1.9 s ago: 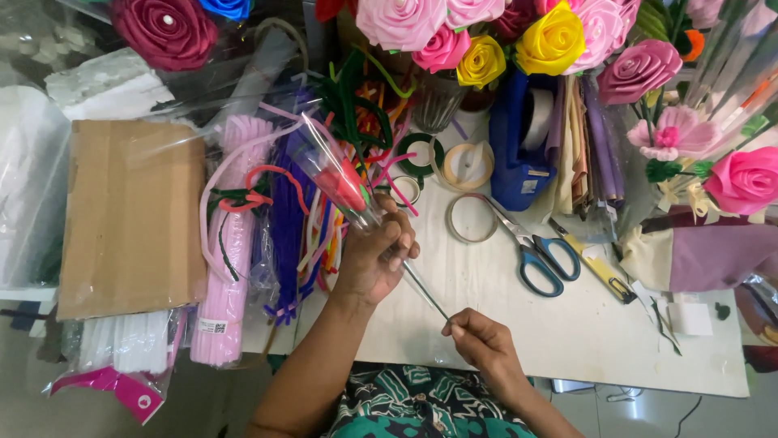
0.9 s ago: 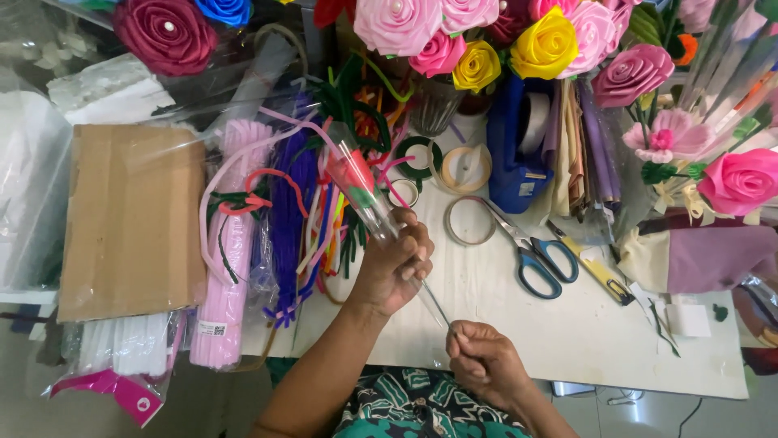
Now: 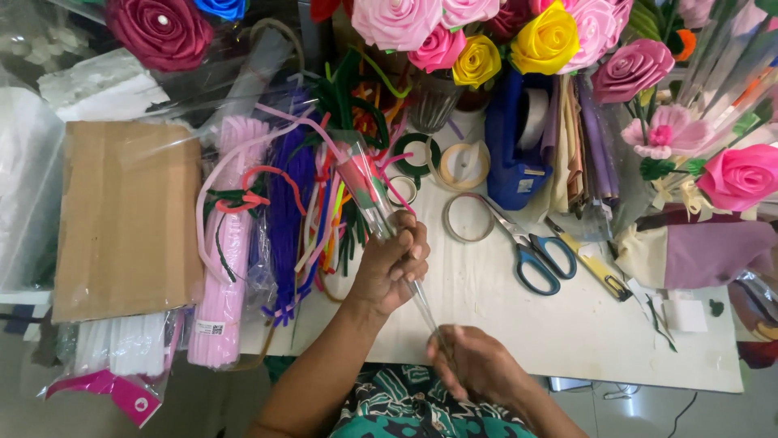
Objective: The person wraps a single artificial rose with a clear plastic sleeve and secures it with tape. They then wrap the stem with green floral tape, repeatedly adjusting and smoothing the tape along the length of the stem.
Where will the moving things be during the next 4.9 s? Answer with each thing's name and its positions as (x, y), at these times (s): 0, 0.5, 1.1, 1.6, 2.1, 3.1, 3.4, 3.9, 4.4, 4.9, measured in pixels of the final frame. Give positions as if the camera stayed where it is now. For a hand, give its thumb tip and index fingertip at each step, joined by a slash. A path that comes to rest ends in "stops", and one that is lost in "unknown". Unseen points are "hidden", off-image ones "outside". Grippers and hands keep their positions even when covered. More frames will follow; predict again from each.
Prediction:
red artificial rose in clear plastic sleeve: (381, 217) (383, 219) (369, 225) (367, 220) (373, 218) (382, 217) (381, 214) (393, 218) (399, 219) (385, 220)
left hand: (408, 237)/(412, 226) (431, 238)/(424, 229) (418, 235)/(432, 243) (421, 238)/(420, 237) (423, 235)/(420, 239) (428, 229)/(428, 236) (427, 229)/(426, 236) (434, 240)/(435, 237) (445, 263)/(450, 247) (427, 241)/(438, 251)
right hand: (455, 324)/(432, 351) (431, 298)/(431, 318) (456, 314)/(454, 318) (448, 309)/(439, 321) (437, 310)/(427, 315) (441, 313)/(438, 328) (441, 313)/(444, 329) (448, 322)/(447, 333) (441, 311)/(447, 331) (443, 315)/(444, 331)

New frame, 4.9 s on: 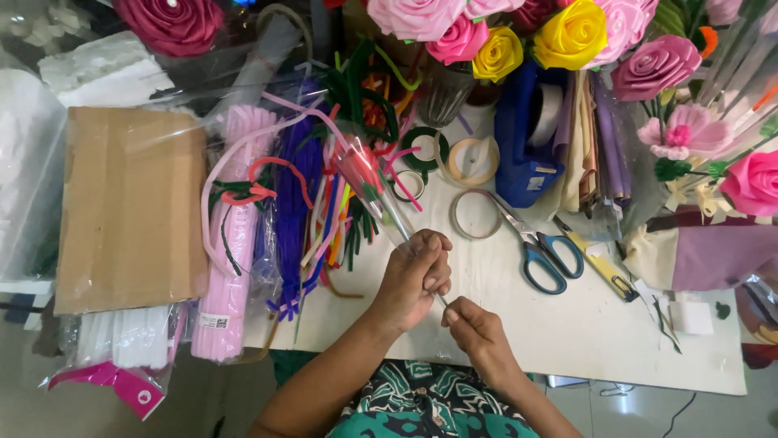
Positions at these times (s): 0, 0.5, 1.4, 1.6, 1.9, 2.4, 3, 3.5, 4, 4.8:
red artificial rose in clear plastic sleeve: (391, 217) (384, 219) (389, 218) (389, 218) (386, 221) (388, 221) (400, 219) (383, 224) (365, 229) (375, 231)
left hand: (435, 240)/(446, 250) (433, 233)/(443, 227) (430, 239)/(436, 235) (435, 233)/(434, 233) (446, 259)/(440, 240) (440, 241)/(440, 233) (440, 288)/(451, 237) (443, 295)/(426, 293) (431, 275)/(432, 277) (431, 294)/(442, 293)
right hand: (448, 314)/(449, 330) (454, 312)/(445, 322) (443, 320)/(454, 336) (446, 309)/(435, 313) (447, 317)/(452, 334) (450, 313)/(440, 328) (453, 310)/(459, 328) (446, 307)/(452, 327) (450, 308)/(448, 321) (445, 326)/(452, 342)

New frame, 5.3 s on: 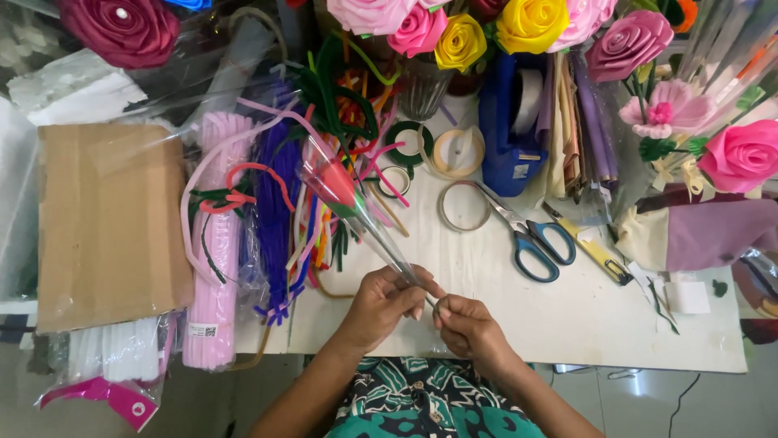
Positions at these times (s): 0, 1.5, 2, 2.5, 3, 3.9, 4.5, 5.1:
red artificial rose in clear plastic sleeve: (367, 229) (381, 214) (381, 218) (385, 224) (388, 216) (362, 224) (379, 230) (377, 233)
left hand: (424, 288)/(433, 284) (419, 276)/(428, 270) (425, 280)/(428, 246) (430, 295)/(436, 254) (421, 276)/(427, 254) (407, 272)/(423, 257) (422, 289)/(435, 256) (420, 285)/(431, 261)
right hand: (439, 313)/(442, 327) (431, 318)/(431, 337) (429, 283)/(414, 271) (424, 273)/(428, 285) (426, 264)/(428, 282) (436, 307)/(432, 319) (424, 277)/(424, 293) (436, 279)/(426, 279)

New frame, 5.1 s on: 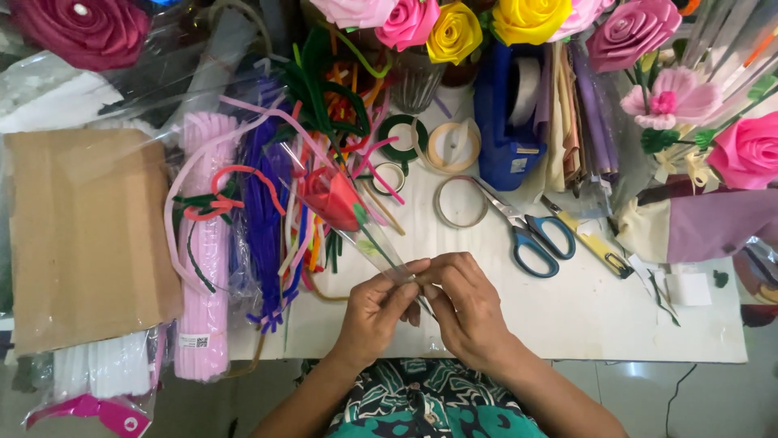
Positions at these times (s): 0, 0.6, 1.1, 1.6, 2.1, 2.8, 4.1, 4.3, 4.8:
red artificial rose in clear plastic sleeve: (368, 236) (402, 205) (406, 200) (406, 201) (406, 199) (401, 199) (380, 209) (383, 208) (347, 273)
left hand: (414, 288)/(425, 262) (433, 261)/(451, 240) (437, 253)/(455, 231) (437, 255)/(455, 234) (436, 251)/(453, 231) (433, 251)/(449, 231) (436, 262)/(450, 238) (437, 266)/(440, 232) (422, 285)/(424, 280)
right hand: (430, 284)/(420, 284) (502, 148)/(495, 137) (527, 130)/(536, 143) (539, 126)/(535, 140) (533, 162)/(525, 174) (523, 165)/(520, 174) (442, 264)/(451, 238) (444, 264)/(452, 238) (463, 280)/(461, 252)

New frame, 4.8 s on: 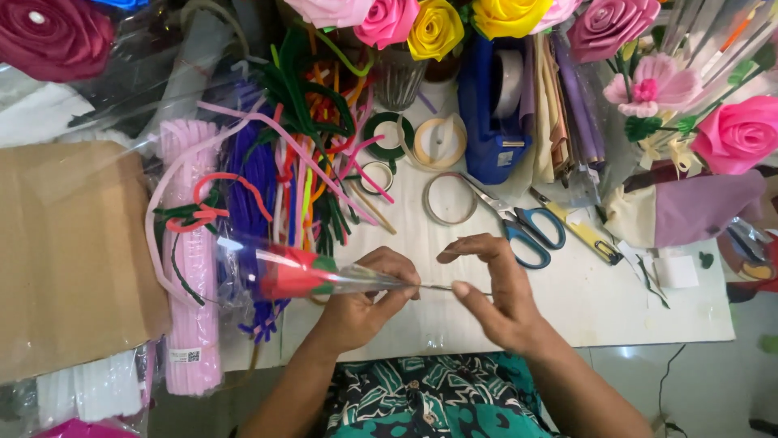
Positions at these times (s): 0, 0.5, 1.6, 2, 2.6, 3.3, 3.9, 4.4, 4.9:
red artificial rose in clear plastic sleeve: (340, 280) (369, 369) (396, 379) (398, 377) (365, 366) (359, 360) (344, 319) (343, 320) (327, 290)
left hand: (417, 287)/(418, 282) (416, 319)/(421, 314) (422, 325)/(422, 324) (428, 328)/(423, 327) (404, 313)/(408, 302) (400, 316)/(409, 299) (402, 285)/(398, 270) (403, 286)/(401, 274) (412, 281)/(395, 266)
right hand: (458, 280)/(455, 252) (443, 300)/(457, 312) (431, 298)/(463, 304) (432, 307)/(467, 309) (423, 286)/(428, 305) (432, 282)/(434, 304) (421, 270)/(420, 283) (423, 269)/(419, 287) (425, 279)/(422, 309)

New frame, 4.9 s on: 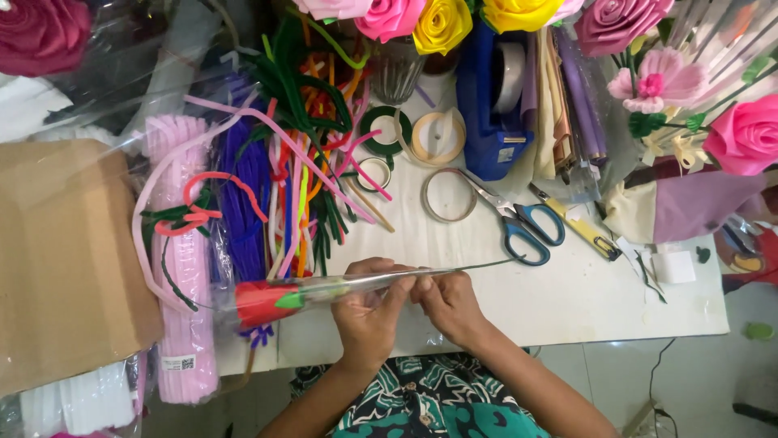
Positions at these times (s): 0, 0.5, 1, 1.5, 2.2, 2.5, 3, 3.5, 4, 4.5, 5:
red artificial rose in clear plastic sleeve: (322, 290) (323, 277) (355, 279) (386, 242) (344, 206) (332, 207) (338, 223) (334, 231) (336, 226) (335, 221) (332, 220)
left hand: (410, 280)/(393, 265) (409, 282)/(387, 260) (429, 325)/(423, 279) (443, 332)/(447, 293) (437, 287)/(441, 267) (429, 283)/(436, 278) (419, 283)/(426, 275) (419, 280)/(427, 274) stops
right hand: (422, 277)/(419, 306) (441, 286)/(442, 278) (444, 321)/(449, 337) (458, 313)/(457, 332) (453, 294)/(440, 306) (446, 297)/(437, 308) (513, 120)/(505, 117) (510, 117)/(514, 135) (527, 128)/(533, 147) (514, 149)/(505, 165) (505, 151)/(501, 168)

